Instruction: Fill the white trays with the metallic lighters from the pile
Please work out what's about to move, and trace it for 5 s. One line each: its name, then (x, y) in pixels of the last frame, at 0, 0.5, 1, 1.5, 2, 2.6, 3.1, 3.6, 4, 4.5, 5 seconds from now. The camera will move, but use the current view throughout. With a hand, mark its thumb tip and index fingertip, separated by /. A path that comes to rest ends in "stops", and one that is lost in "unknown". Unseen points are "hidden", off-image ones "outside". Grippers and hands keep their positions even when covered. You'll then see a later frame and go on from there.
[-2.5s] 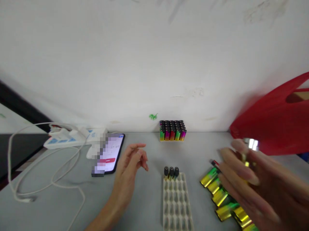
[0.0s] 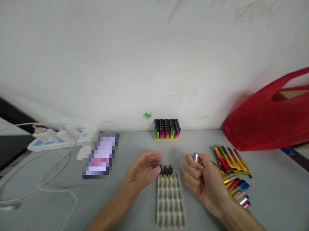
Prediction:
white plastic lighter tray: (170, 200) (170, 200) (171, 200) (171, 197) (171, 197) (170, 197) (170, 197) (170, 197) (168, 193) stops
silver and gold lighter: (196, 159) (196, 160) (190, 159) (179, 165) (174, 170) (170, 165) stops
red and gold lighter: (221, 158) (221, 158) (221, 158) (221, 158) (221, 158) (214, 155) (210, 154) (183, 160) (185, 155) (186, 164) (186, 165)
left hand: (159, 167)/(161, 157) (167, 186)/(165, 160) (163, 179)/(164, 162) (161, 177)/(164, 161) (161, 177)/(164, 163) (161, 178)/(164, 163) (161, 177)/(164, 163) (161, 177)/(164, 163) (159, 174)/(161, 162) stops
right hand: (193, 153)/(200, 172) (193, 153)/(201, 172) (191, 148)/(183, 157) (183, 152)/(173, 153) (174, 162)/(167, 162) (210, 150)/(216, 149) (210, 151)/(214, 154) (184, 153)/(186, 159) (184, 155)/(179, 154) (185, 156)/(181, 169) (184, 154)/(175, 168)

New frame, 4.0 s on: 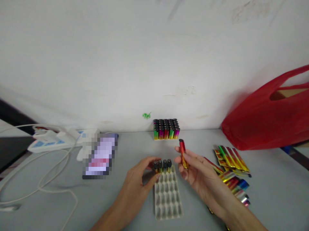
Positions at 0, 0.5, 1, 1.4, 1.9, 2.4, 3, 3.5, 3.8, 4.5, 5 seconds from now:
red and gold lighter: (183, 154) (185, 163) (184, 165) (189, 167) (188, 166) (186, 161) (189, 161) (183, 163) (175, 164) stops
right hand: (183, 155)/(178, 154) (184, 155)/(180, 169) (183, 153)/(174, 167) (186, 154)/(192, 178) (186, 154)/(191, 175) (187, 152)/(181, 165) (188, 154)/(192, 171) (183, 156)/(174, 157) (177, 159)/(172, 160) (183, 161)/(176, 155) (212, 150)/(220, 145)

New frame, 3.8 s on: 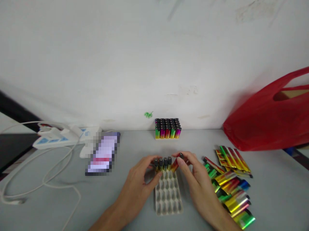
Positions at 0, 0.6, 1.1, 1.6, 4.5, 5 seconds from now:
pile of metallic lighters: (230, 184) (230, 184) (230, 184) (219, 188) (207, 180) (206, 178)
right hand: (178, 158)/(173, 159) (184, 160)/(177, 154) (213, 150)/(221, 145) (204, 159)/(205, 146) (216, 186)/(206, 165) (198, 141)/(195, 140)

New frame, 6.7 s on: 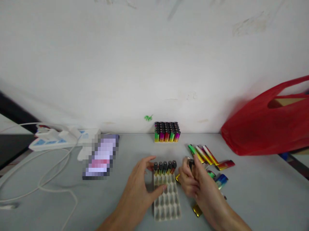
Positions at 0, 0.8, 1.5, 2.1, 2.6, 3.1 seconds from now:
silver and gold lighter: (191, 166) (198, 166) (197, 166) (191, 169) (180, 174) (178, 174)
right hand: (192, 154)/(190, 177) (201, 157)/(203, 180) (195, 160)/(199, 178) (186, 166)/(180, 161) (180, 170)/(175, 168) (178, 172)/(174, 168)

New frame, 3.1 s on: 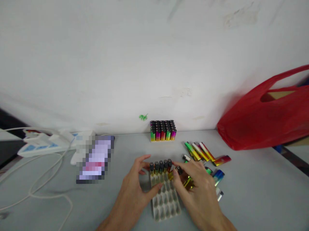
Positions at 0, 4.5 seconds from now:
left hand: (157, 182)/(149, 158) (159, 190)/(151, 150)
right hand: (174, 170)/(170, 167) (194, 147)/(188, 145)

